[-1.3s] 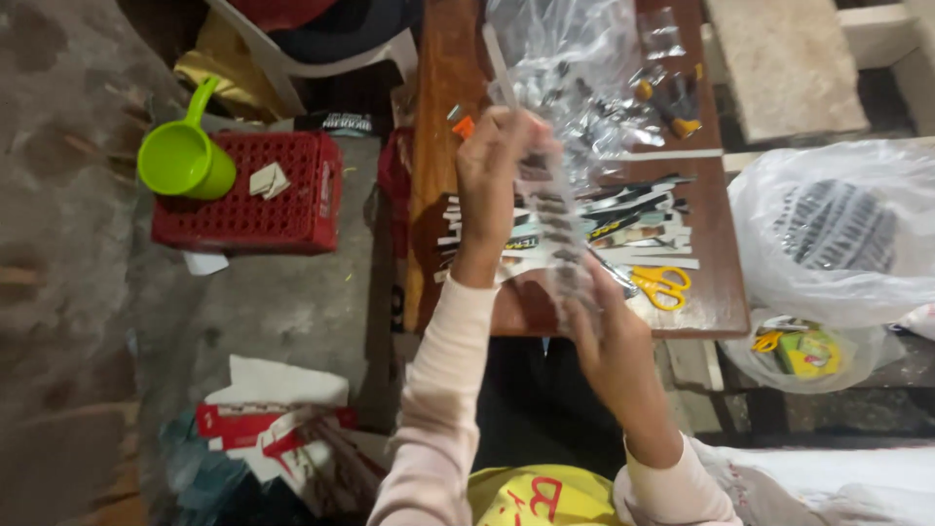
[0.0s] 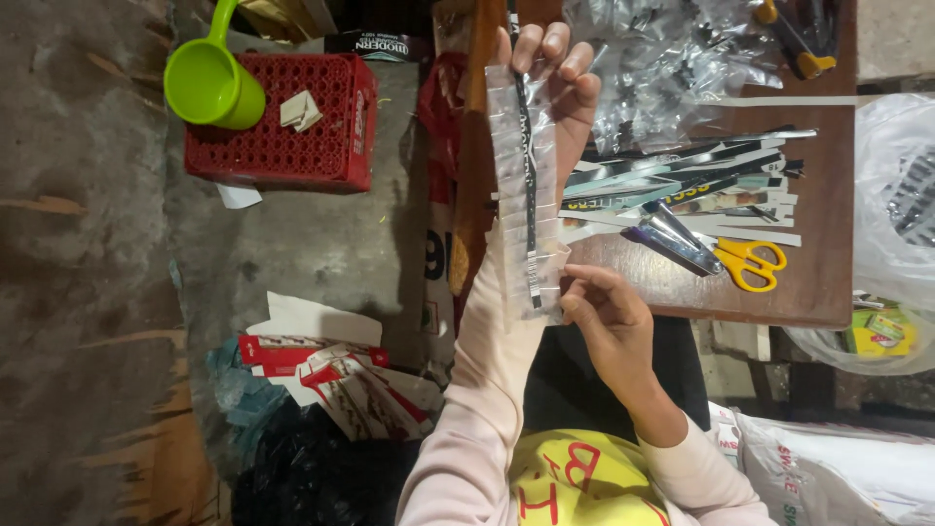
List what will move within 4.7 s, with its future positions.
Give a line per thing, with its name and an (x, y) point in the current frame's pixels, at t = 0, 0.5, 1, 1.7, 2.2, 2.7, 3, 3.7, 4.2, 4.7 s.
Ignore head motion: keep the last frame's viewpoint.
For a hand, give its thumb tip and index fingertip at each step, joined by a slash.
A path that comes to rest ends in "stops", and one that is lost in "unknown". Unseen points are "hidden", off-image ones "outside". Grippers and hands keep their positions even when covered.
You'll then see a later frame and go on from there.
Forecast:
long strip of small clear packets on a paper backing: (527, 178) (536, 185) (538, 191) (548, 204) (567, 214) (601, 211) (654, 216) (651, 201) (646, 215) (647, 219)
left hand: (502, 36)/(523, 69) (515, 33)/(537, 70) (508, 35)/(534, 77) (532, 42)/(556, 86) (565, 58)/(591, 100) (614, 63)/(635, 106) (694, 76)/(691, 100) (660, 118)/(645, 77) (668, 124)/(651, 86) (667, 132)/(653, 94)
right hand: (567, 298)/(569, 272) (570, 286)/(571, 255) (562, 267)/(575, 221) (556, 244)/(585, 187) (571, 232)/(619, 162) (613, 240)/(639, 170) (630, 238)/(669, 179) (720, 126)/(738, 73) (705, 73)/(696, 49) (731, 64)/(729, 41)

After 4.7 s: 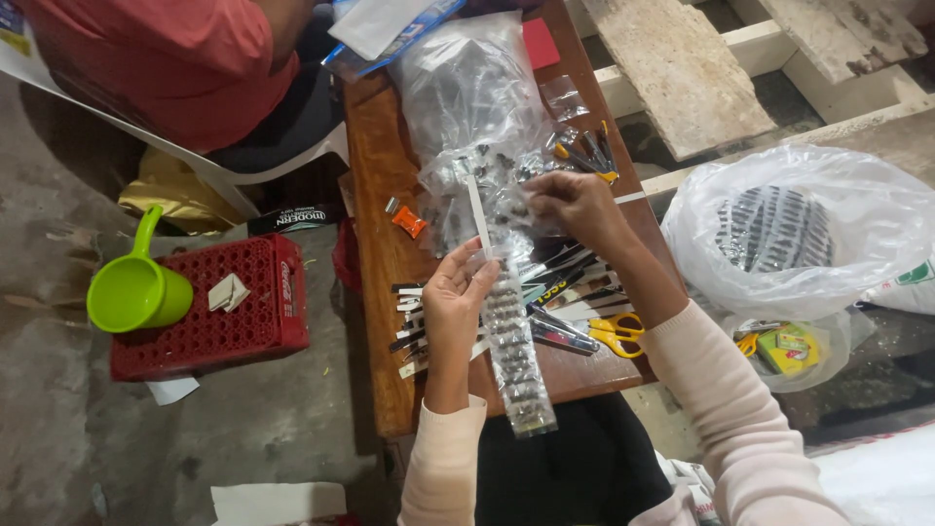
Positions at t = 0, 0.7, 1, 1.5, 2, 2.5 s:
small clear plastic packet: (523, 200) (526, 222) (509, 250) (506, 260) (498, 232) (517, 233)
right hand: (533, 202)/(525, 188) (535, 208)/(530, 182) (523, 235)/(511, 230) (516, 269)/(501, 248) (520, 228)/(505, 220) (539, 221)/(536, 215)

